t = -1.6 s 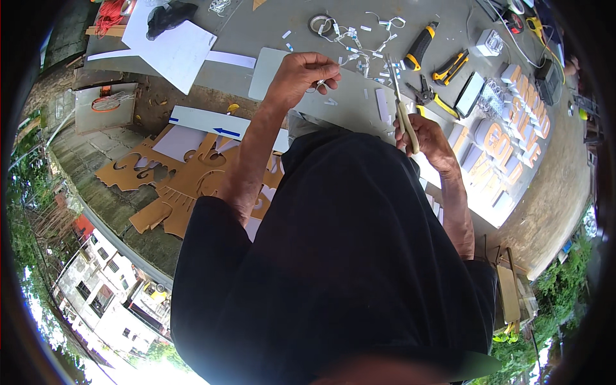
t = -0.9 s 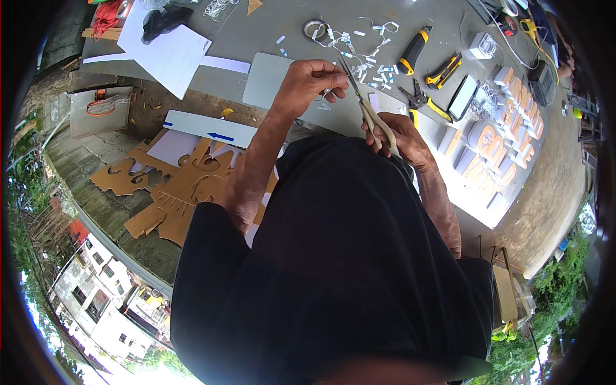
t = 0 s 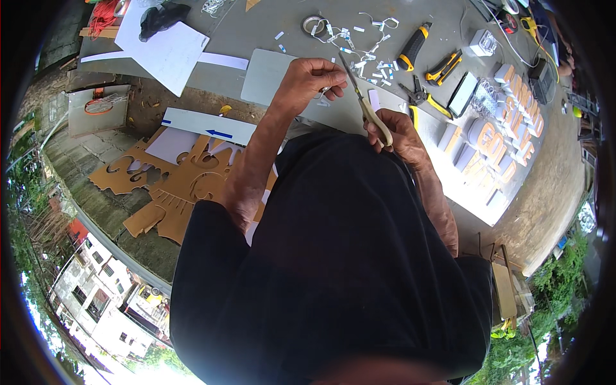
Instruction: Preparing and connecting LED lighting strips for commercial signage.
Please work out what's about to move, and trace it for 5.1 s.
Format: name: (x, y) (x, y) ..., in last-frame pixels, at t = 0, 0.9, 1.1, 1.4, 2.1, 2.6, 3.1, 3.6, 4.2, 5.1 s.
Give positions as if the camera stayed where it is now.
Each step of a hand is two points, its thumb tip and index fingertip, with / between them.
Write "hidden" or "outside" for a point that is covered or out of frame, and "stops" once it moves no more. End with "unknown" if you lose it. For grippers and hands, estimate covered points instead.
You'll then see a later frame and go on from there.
cream-handled scissors: (364, 103) (434, 58) stops
short white LED strip piece with wire leads: (327, 90) (330, 96) (334, 100) (340, 103) (343, 103) (340, 103) (339, 105) (340, 108) (337, 104) (345, 97)
left hand: (342, 74)/(343, 76) (335, 80)/(340, 72) (342, 86)/(347, 80) (351, 91)/(354, 85) (352, 91)/(353, 79) (349, 93)/(349, 81) (348, 95)/(347, 87) (351, 98)/(350, 86) (351, 100)/(347, 91) (351, 92)/(352, 88)
right hand: (369, 126)/(366, 129) (360, 85)/(356, 74) (358, 89)/(355, 81) (361, 90)/(358, 85) (361, 90)/(358, 86) (359, 92)/(356, 86) (359, 94)/(356, 88) (358, 95)/(358, 92) stops

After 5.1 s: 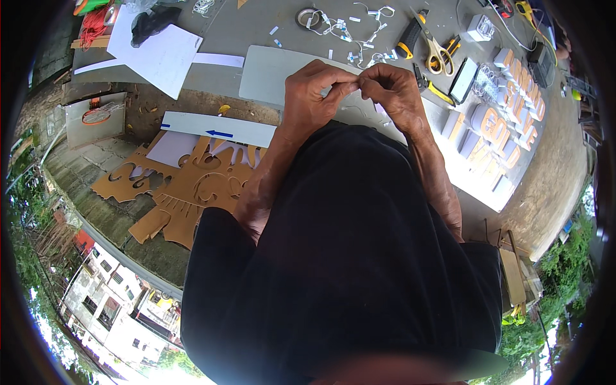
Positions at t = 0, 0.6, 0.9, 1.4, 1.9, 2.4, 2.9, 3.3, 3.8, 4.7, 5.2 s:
short white LED strip piece with wire leads: (346, 89) (348, 87) (346, 84) (351, 81) (356, 84) (356, 90) (351, 91) (355, 88) (355, 88) (325, 95) (299, 98)
left hand: (352, 83)/(352, 78) (338, 71)/(340, 68) (353, 87)/(355, 76) (352, 81)/(350, 79) (358, 86)/(355, 82) (355, 89)/(356, 87) (353, 97)/(352, 98) (357, 95)/(358, 91) (353, 92)/(354, 90) (322, 82)/(328, 81) (296, 83)/(300, 77)
right hand: (363, 84)/(360, 85) (368, 81)/(364, 82) (368, 79)/(364, 77) (366, 87)/(365, 73) (371, 88)/(368, 80) (381, 80)/(382, 75) (372, 84)/(353, 73) (366, 89)/(361, 80) (368, 92)/(363, 85) (441, 65)/(442, 57) (438, 40)/(436, 34)

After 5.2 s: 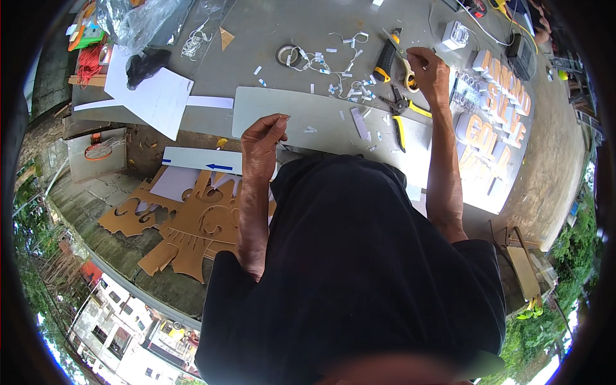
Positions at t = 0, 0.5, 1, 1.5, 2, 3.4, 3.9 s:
short white LED strip piece with wire leads: (285, 137) (275, 134) (272, 125) (274, 127) (362, 78) (347, 125) (342, 130)
length of thin pale wire: hidden hidden (431, 18) (430, 18) (374, 51) (355, 127) (345, 150)
left hand: (280, 122)/(284, 116) (272, 117)/(276, 111) (273, 106)/(279, 107) (276, 109)/(282, 110) (355, 85)/(359, 82) (349, 130)/(351, 127) (341, 132)/(346, 127)
right hand: (411, 57)/(410, 51) (421, 81)/(421, 75) (433, 60)/(434, 57) (431, 36)/(433, 35) (378, 67)/(382, 64) (362, 130)/(359, 120) (365, 127)/(365, 125)

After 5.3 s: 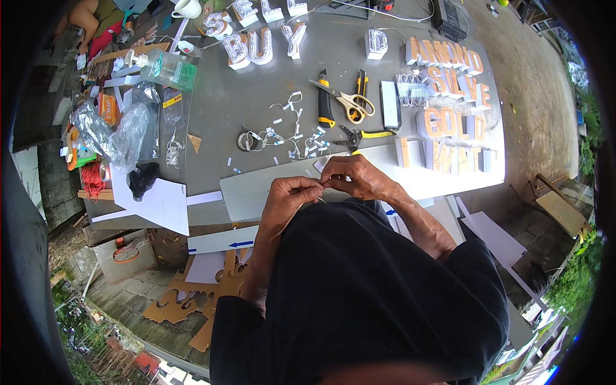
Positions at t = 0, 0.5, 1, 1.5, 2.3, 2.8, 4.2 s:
short white LED strip piece with wire leads: (320, 188) (326, 178) (329, 168) (333, 163) (330, 160) (319, 174) (323, 183)
length of thin pale wire: (306, 205) (304, 197) (313, 172) (315, 168) (327, 173) (304, 206) (329, 186)
left hand: (319, 191)/(322, 188) (324, 182)/(326, 180) (323, 165)/(327, 165) (328, 160)/(332, 159) (325, 160)/(331, 159) (318, 180)/(317, 176) (334, 188)/(333, 178)
right hand: (328, 187)/(326, 181) (334, 177)/(332, 171) (335, 156)/(335, 151) (350, 130)/(347, 122) (339, 158)/(334, 148) (339, 182)/(334, 176) (339, 178)/(340, 173)

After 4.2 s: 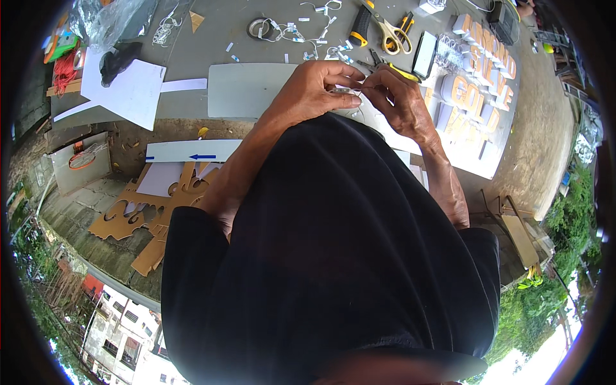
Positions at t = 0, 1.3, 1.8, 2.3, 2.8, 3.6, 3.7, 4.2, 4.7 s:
short white LED strip piece with wire leads: (346, 91) (342, 100) (348, 103) (347, 105) (347, 106) (350, 90) (348, 90) (318, 91) (329, 104)
length of thin pale wire: (352, 97) (342, 119) (335, 118) (336, 120) (351, 109) (337, 103) (335, 102) (325, 99) (320, 121)
left hand: (359, 100)/(359, 90) (350, 105)/(351, 99) (346, 105)/(347, 101) (346, 109)/(348, 106) (345, 105)/(348, 101) (345, 104)/(347, 101) (346, 100)/(349, 97) (316, 96)/(317, 90) (326, 112)/(323, 105)
right hand: (366, 93)/(368, 88) (360, 103)/(362, 101) (363, 106)/(361, 91) (362, 115)/(359, 103) (360, 108)/(355, 109) (363, 98)/(362, 102) (361, 90)/(362, 99) (333, 99)/(329, 84) (351, 115)/(346, 106)

